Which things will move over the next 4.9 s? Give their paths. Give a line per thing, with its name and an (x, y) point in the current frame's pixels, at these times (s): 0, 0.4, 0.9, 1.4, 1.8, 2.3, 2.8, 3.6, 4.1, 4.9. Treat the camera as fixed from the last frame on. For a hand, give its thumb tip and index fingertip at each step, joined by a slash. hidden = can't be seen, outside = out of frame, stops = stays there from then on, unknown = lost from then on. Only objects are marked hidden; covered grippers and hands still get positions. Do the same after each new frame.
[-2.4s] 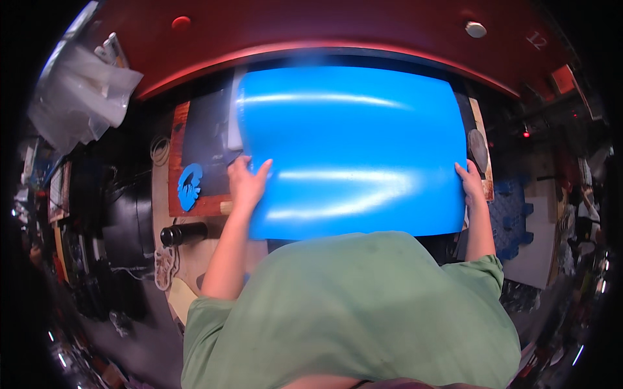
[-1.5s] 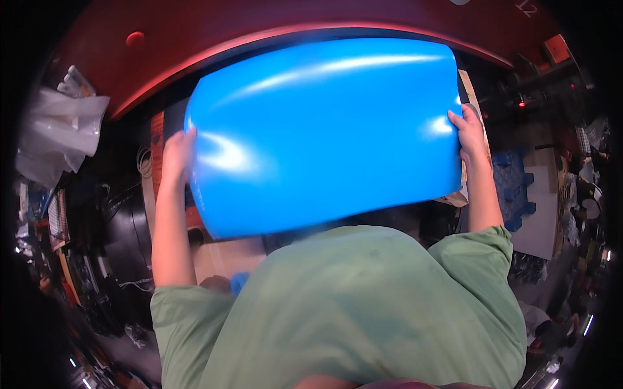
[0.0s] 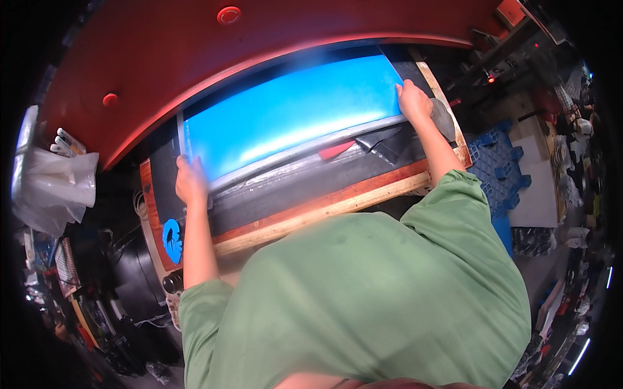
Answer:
large blue sheet: (292, 115) (291, 115) (295, 117) (291, 118) (292, 120) (298, 120) (291, 121) (275, 137) stops
grey oval cutting die: (443, 119) (443, 119) (443, 119) (443, 119) (443, 119) (443, 119) (425, 108) (386, 128) (184, 184) (184, 180)
left hand: (196, 158)/(183, 158) (196, 163)/(180, 163) (207, 150)/(184, 160) (204, 155)/(183, 166) (201, 157)/(179, 167) (207, 163)/(185, 173) (195, 174)/(176, 183) (219, 209)/(207, 199) (229, 204)/(214, 192) (227, 200)/(215, 189)
right hand: (397, 86)/(407, 90) (394, 89)/(412, 89) (387, 83)/(412, 90) (389, 88)/(415, 94) (392, 95)/(416, 101) (400, 96)/(422, 101) (424, 115)/(434, 93) (390, 111)/(406, 84) (210, 168)/(217, 138) (230, 169)/(228, 139)

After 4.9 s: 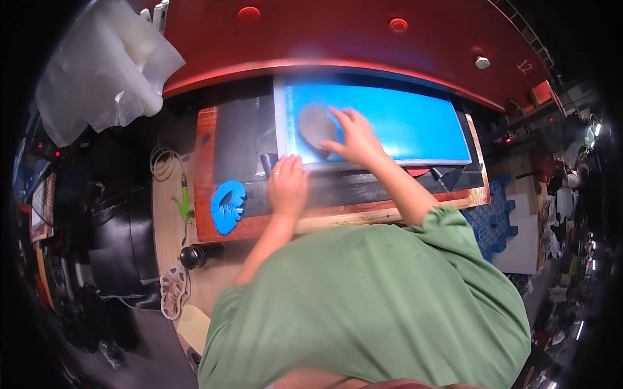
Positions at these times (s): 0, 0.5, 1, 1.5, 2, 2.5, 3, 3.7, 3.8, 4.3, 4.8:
grey oval cutting die: (317, 127) (328, 134) (328, 134) (328, 134) (328, 134) (328, 134) (319, 144) (364, 148) (356, 160) (356, 155) (360, 134)
wood-edged sliding press tray: (346, 187) (348, 187) (364, 131) (388, 122) (388, 131) (356, 167) (358, 205) stops
blue toothed cutout: hidden hidden hidden hidden hidden hidden hidden hidden hidden (343, 168) (268, 161)
left hand: (305, 174)/(299, 158) (305, 175)/(300, 159) (348, 171)/(339, 156) (352, 152)/(344, 138) (340, 162)/(333, 148) (330, 199)/(320, 187) (325, 196)/(319, 174) (332, 174)/(315, 159) (327, 157)/(316, 153) (323, 145)/(327, 150) (250, 150)/(248, 156)
right hand: (327, 143)/(335, 115) (391, 208)/(396, 196) (438, 128)/(439, 129) (481, 103)/(480, 107) (417, 140)/(422, 142) (407, 166)/(414, 168) (301, 151)/(311, 124) (364, 125)/(350, 125) (352, 138)/(341, 134) (343, 140)/(346, 125) (346, 137)/(355, 115)

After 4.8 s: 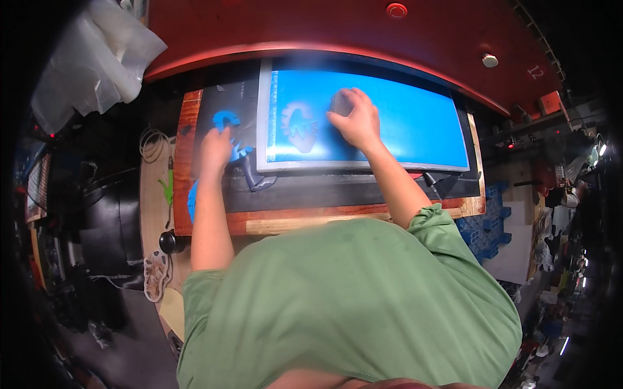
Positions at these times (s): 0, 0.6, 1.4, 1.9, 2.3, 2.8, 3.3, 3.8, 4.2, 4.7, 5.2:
grey oval cutting die: (344, 112) (340, 121) hidden hidden hidden (333, 51) (342, 72) (404, 124) (403, 126) (388, 114) (392, 117)
wood-edged sliding press tray: (339, 191) (339, 191) (403, 130) (414, 117) (391, 126) (345, 93) (397, 178) (397, 178) (397, 178) (397, 178) (380, 174)
blue toothed cutout: (230, 134) (280, 114) stops
blue toothed cutout: hidden hidden hidden hidden hidden hidden hidden hidden (358, 118) (264, 123) (247, 117)
left hand: (226, 126)/(225, 133) (293, 175)/(286, 158) (338, 162)/(332, 139) (339, 142)/(334, 125) (316, 152)/(314, 134) (307, 135)/(299, 119) (340, 136)/(341, 100) (377, 160)/(364, 139) (334, 109)/(332, 104) (247, 139)/(228, 128) (329, 189)/(327, 176)
right hand: (329, 116)/(342, 93) (339, 133)/(354, 107) (476, 104)/(474, 111) (441, 122)/(443, 124) (405, 136)/(408, 137) (401, 128)/(405, 126) (329, 73)/(344, 49) (416, 106)/(402, 101) (406, 113)/(402, 103) (378, 121)/(388, 101) (395, 197)/(405, 178)

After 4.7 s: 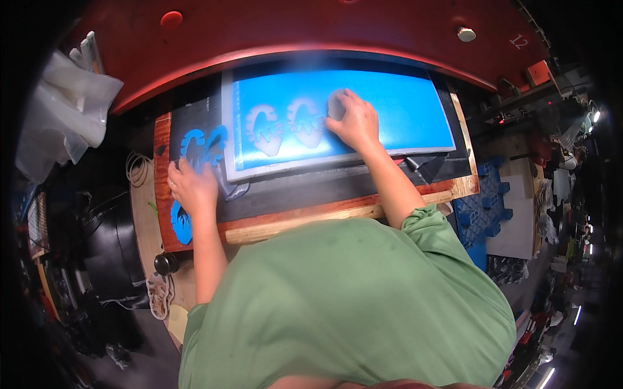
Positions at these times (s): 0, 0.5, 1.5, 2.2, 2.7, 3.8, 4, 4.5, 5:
grey oval cutting die: (339, 112) (342, 115) (342, 115) (342, 115) (315, 109) (352, 100) (350, 99) (351, 105) (342, 110)
wood-edged sliding press tray: (319, 187) (323, 182) (305, 114) (306, 127) (316, 184) stops
blue toothed cutout: (215, 148) (198, 145) stops
blue toothed cutout: hidden hidden hidden hidden hidden (322, 107) (329, 101) (199, 130) (217, 132)
left hand: (204, 164)/(186, 158) (285, 200)/(280, 188) (280, 150)/(271, 137) (287, 171)/(274, 160) (310, 164)/(311, 137) (298, 115)/(298, 117) (300, 111)/(298, 113) (181, 136)/(183, 138) (274, 172)/(261, 146)
right hand: (327, 122)/(336, 99) (356, 197)/(364, 177) (362, 112)/(367, 111) (361, 145)/(366, 145) (300, 117)/(316, 95) (356, 82)/(346, 82) (356, 80)/(346, 82) (351, 84)/(343, 87) (328, 120)/(340, 100)

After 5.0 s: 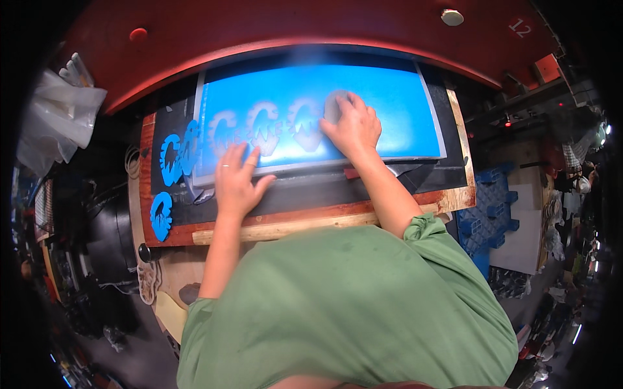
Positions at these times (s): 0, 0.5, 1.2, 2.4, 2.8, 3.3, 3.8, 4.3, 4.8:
grey oval cutting die: (337, 113) (345, 116) (351, 113) (351, 113) (351, 113) hidden hidden hidden (339, 112)
wood-edged sliding press tray: (311, 191) (311, 191) (311, 191) (311, 191) (317, 186) (307, 157) (305, 156) (309, 161) (315, 181)
left hand: (267, 174)/(254, 149) (268, 171)/(262, 151) (285, 161)/(273, 140) (278, 182)/(269, 157) (276, 222)/(258, 209) (282, 205)/(265, 196) (286, 204)/(269, 195) (281, 204)/(265, 201) (340, 174)/(335, 147)
right hand: (324, 123)/(339, 102) (351, 121)/(369, 102) (388, 142)/(403, 119) (432, 122)/(442, 123) (387, 182)/(397, 176) (472, 70)/(471, 74) (376, 172)/(382, 177) (374, 175)/(384, 177) (325, 118)/(349, 92)

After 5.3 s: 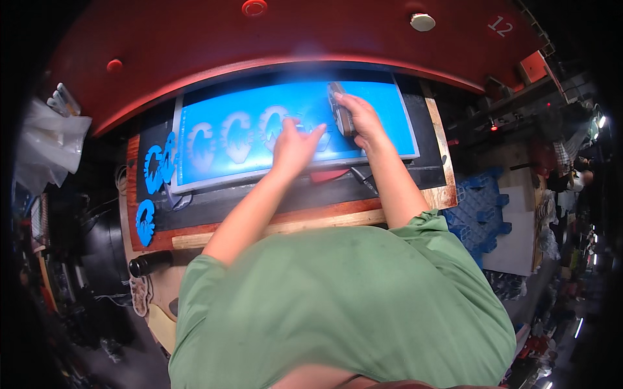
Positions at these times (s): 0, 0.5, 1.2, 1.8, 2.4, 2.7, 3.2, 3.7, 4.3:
grey oval cutting die: (341, 110) (339, 107) (342, 105) (342, 104) (340, 104) (342, 103) (355, 101) (346, 106) (352, 108)
wood-edged sliding press tray: (297, 193) (297, 193) (297, 193) (297, 193) (297, 193) (297, 193) (297, 193) (297, 193) (295, 173)
blue toothed cutout: (313, 124) (310, 114) (301, 102) (276, 90) (312, 122) (300, 123) (169, 148) stops
left hand: (325, 136)/(304, 128) (311, 120)/(294, 99) (292, 103)/(291, 100) (274, 92)/(270, 92) (304, 104)/(293, 98) (298, 109)/(289, 103) (158, 150)/(146, 147) (243, 173)/(232, 157) (270, 226)/(255, 212)
right hand: (336, 97)/(334, 98) (335, 93)/(338, 95) (338, 89)/(340, 92) (338, 86)/(336, 90) (337, 87)/(340, 92) (339, 85)/(334, 88) (342, 103)/(356, 95) (334, 118)/(352, 96) (365, 147)/(377, 143)

